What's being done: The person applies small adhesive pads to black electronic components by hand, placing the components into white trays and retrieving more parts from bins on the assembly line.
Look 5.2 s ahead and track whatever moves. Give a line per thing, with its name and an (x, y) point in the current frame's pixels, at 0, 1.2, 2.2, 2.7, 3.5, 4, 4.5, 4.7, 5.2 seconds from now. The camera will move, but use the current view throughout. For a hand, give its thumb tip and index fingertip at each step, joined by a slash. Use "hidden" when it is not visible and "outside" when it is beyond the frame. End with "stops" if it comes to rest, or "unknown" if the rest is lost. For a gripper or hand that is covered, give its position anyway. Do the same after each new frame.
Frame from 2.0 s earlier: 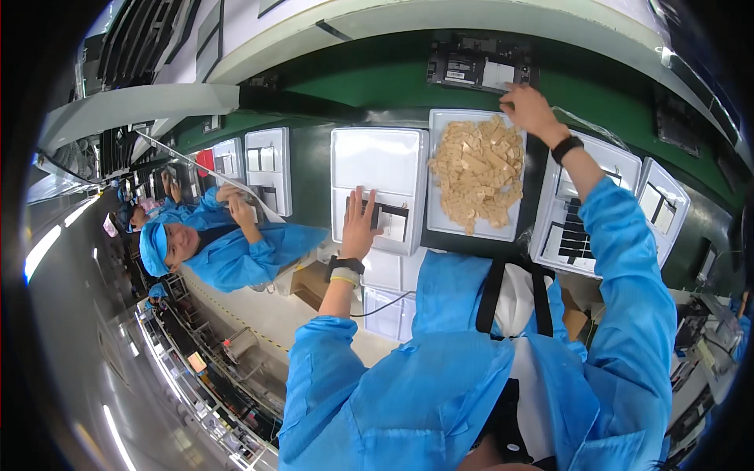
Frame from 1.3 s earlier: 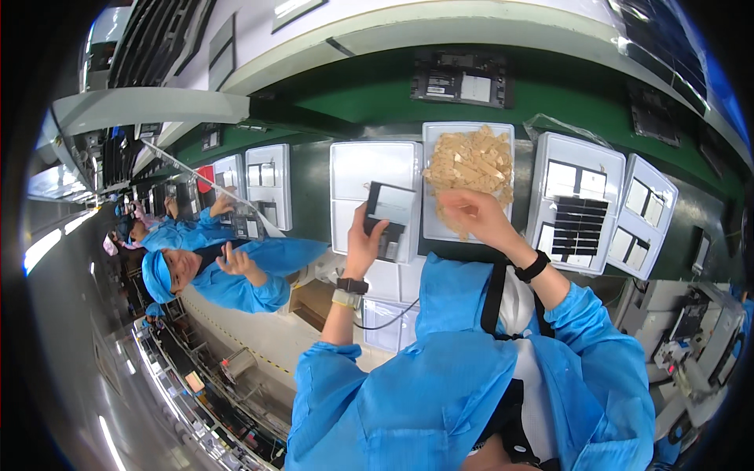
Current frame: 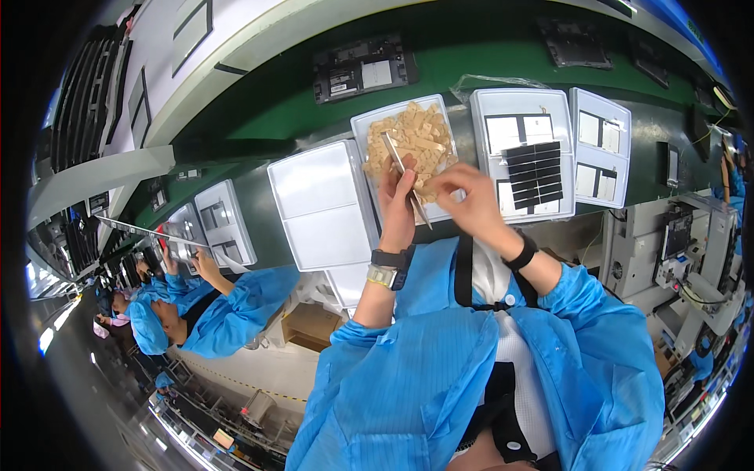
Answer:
black battery with white label: (406, 183) (323, 209) (449, 74) (552, 62) (522, 53) hidden hidden hidden (495, 60)
black tablet housing: (575, 44) (575, 44) (562, 53) (577, 46) (546, 48) hidden hidden hidden (492, 58)
left hand: (409, 169)/(397, 151) (313, 201)/(322, 186) (478, 95)/(448, 56) (551, 74)/(559, 40) (522, 60)/(518, 50) (502, 79)/(494, 37) (477, 75)/(463, 49) (496, 82)/(483, 73) (479, 73)/(464, 53)
right hand: (440, 185)/(435, 177) (413, 173)/(415, 167) (572, 58)/(581, 55) (568, 55)/(573, 43) (550, 46)/(548, 35) (565, 72)/(561, 42) (534, 73)/(529, 43) (542, 79)/(540, 51) (528, 76)/(526, 55)

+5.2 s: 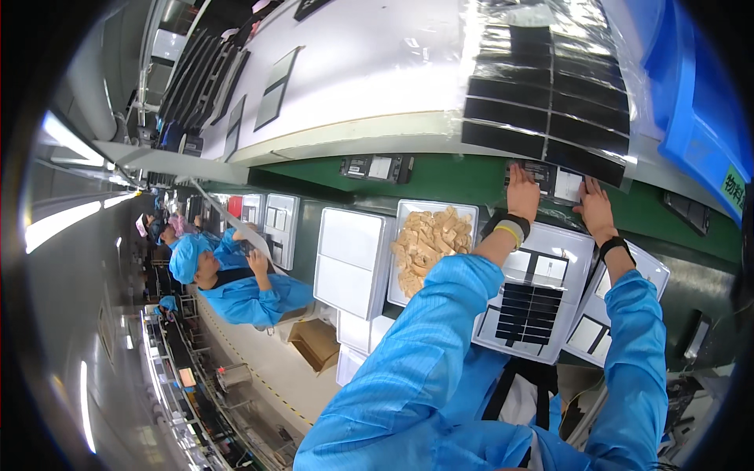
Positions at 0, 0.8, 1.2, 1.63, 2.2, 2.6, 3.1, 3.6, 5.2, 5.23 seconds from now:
black tablet housing: (549, 181) (499, 181) stops
white two-compartment plastic tray: (350, 261) (360, 258) (353, 258) (341, 267) (349, 262) (342, 263) (361, 359) (380, 325) (356, 330) (356, 330)
black battery with white label: hidden hidden hidden hidden hidden hidden (351, 291) (351, 291) (418, 315) (423, 317)
left hand: (534, 193)/(526, 168) (327, 266)/(317, 261) (320, 283)/(319, 276) (316, 272)/(316, 272) (329, 276)/(324, 270) (324, 263)/(330, 264) (381, 375)/(384, 373) (394, 349)/(392, 354) (415, 314)/(408, 279) (422, 319)/(416, 282)
right hand: (578, 209)/(585, 185) (569, 257)/(565, 255) (402, 280)/(408, 264) (401, 257)/(415, 251) (401, 267)/(408, 264) (392, 275)/(404, 281) (378, 341)/(359, 329) (401, 329)/(384, 316) (438, 312)/(439, 296) (447, 314)/(448, 300)

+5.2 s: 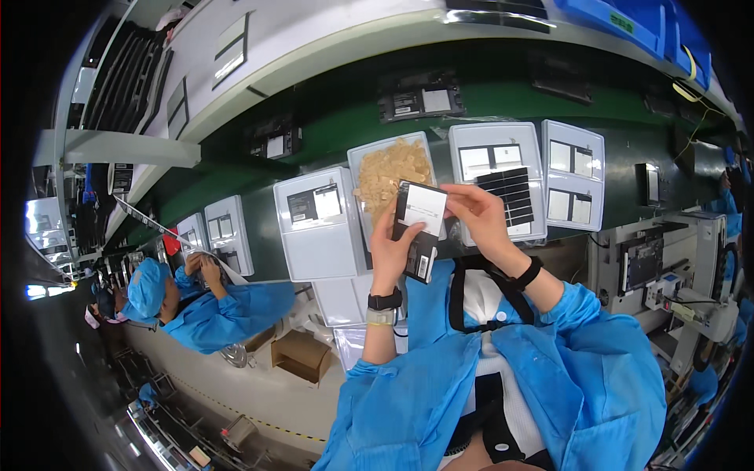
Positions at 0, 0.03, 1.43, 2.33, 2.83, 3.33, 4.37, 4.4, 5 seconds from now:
black battery with white label: (418, 230) (424, 230) (376, 194) (356, 217) (429, 136) (485, 101) (499, 105) (499, 105) (489, 103)
black tablet housing: (561, 80) (561, 80) (561, 80) (561, 80) (536, 92) (516, 86) (503, 98) (503, 98) (490, 97)
left hand: (419, 224)/(396, 197) (428, 225)/(405, 197) (371, 181)/(360, 177) (355, 203)/(337, 202) (451, 145)/(417, 123) (488, 109)/(474, 103) (479, 113)/(467, 90) (478, 117)/(464, 92) (469, 123)/(460, 98)
right hand: (447, 199)/(441, 187) (456, 197)/(449, 187) (421, 207)/(418, 199) (454, 145)/(452, 142) (553, 94)/(569, 91) (525, 89)/(536, 80) (510, 94)/(513, 90) (509, 94)/(512, 89) (515, 118)/(511, 90)

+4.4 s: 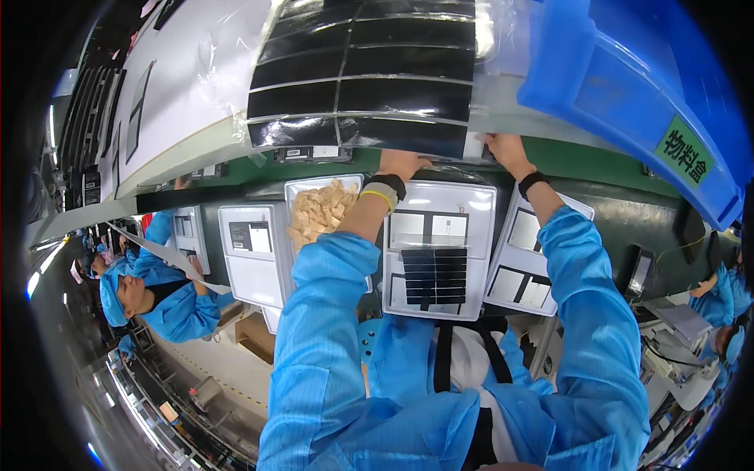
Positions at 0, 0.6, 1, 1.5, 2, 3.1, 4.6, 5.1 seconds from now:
black battery with white label: (462, 148) (445, 147) (433, 147) (419, 147) (361, 152) stops
black tablet housing: (454, 155) (437, 150) (427, 146) (415, 142) (361, 143) stops
black battery with white label: (250, 235) (250, 235) (250, 235) (250, 235) (240, 241) (333, 299) (285, 277) (245, 269)
left hand: (432, 160)/(421, 126) (424, 162)/(419, 130) (422, 165)/(414, 127) (406, 151)/(396, 124) (261, 241)/(250, 217) (353, 276)/(359, 243) (285, 242)/(319, 242) (273, 251)/(293, 238)
right hand: (481, 133)/(487, 127) (479, 168)/(485, 129) (474, 169)/(480, 132) (469, 154)/(463, 127) (437, 167)/(438, 163) (377, 281)/(383, 263) (350, 274)/(356, 265) (277, 296)/(275, 288)

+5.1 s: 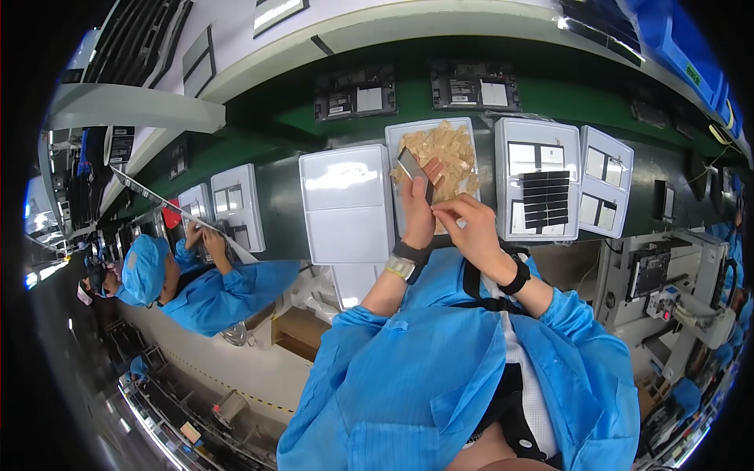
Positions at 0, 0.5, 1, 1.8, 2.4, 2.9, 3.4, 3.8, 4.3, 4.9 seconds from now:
black battery with white label: (416, 175) (405, 185) (364, 209) (512, 220) (488, 192) (557, 104) (604, 114) (588, 112) (557, 101) (546, 99)
black tablet housing: (652, 112) (652, 112) (652, 112) (652, 112) (625, 105) (579, 99) (574, 98) (557, 103) (560, 99) (548, 108)
left hand: (417, 174)/(432, 164) (391, 169)/(399, 157) (347, 195)/(358, 183) (528, 198)/(513, 186) (528, 195)/(491, 172) (570, 122)/(567, 80) (569, 116)/(558, 79) (558, 117)/(564, 99) (559, 113)/(555, 95) (535, 116)/(533, 79)
right hand: (441, 212)/(439, 203) (444, 220)/(440, 214) (445, 180)/(441, 175) (648, 132)/(649, 130) (631, 114)/(642, 112) (583, 109)/(596, 103) (618, 120)/(622, 109) (612, 108)/(617, 100) (584, 94)/(583, 81) (581, 101)/(572, 83)

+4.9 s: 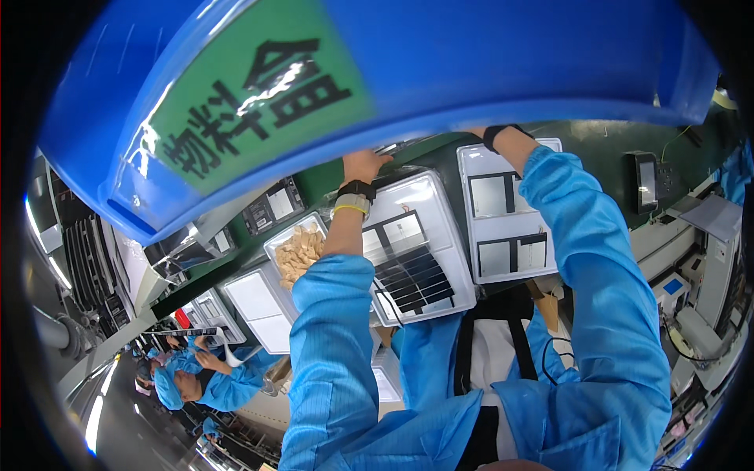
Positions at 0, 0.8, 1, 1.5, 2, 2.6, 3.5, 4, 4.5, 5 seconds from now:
black battery with white label: (402, 126) (392, 125) (363, 131) stops
black tablet housing: (401, 144) (379, 127) (381, 123) (347, 139) (282, 205) stops
white two-compartment plastic tray: (259, 311) (259, 311) (259, 311) (266, 321) (275, 303) (340, 384) (313, 358) (290, 385) stops
black battery with white label: hidden hidden hidden hidden hidden (283, 323) (283, 323) (277, 328) (313, 341) (301, 344)
left hand: (392, 161)/(369, 115) (382, 143)/(360, 120) (333, 196)/(322, 178) (276, 334)/(268, 333) (266, 331)/(267, 330) (381, 389)/(383, 388) (306, 355)/(303, 355) (272, 337)/(258, 332) (298, 342)/(281, 327) (286, 344)/(274, 330)
right hand: (429, 117)/(416, 92) (423, 132)/(415, 112) (427, 119)/(426, 96) (396, 130)/(398, 111) (336, 284)/(327, 273) (341, 370)/(322, 359) (364, 346)/(357, 335) (315, 355)/(312, 344) (304, 334)/(299, 324) (293, 355)/(289, 346)

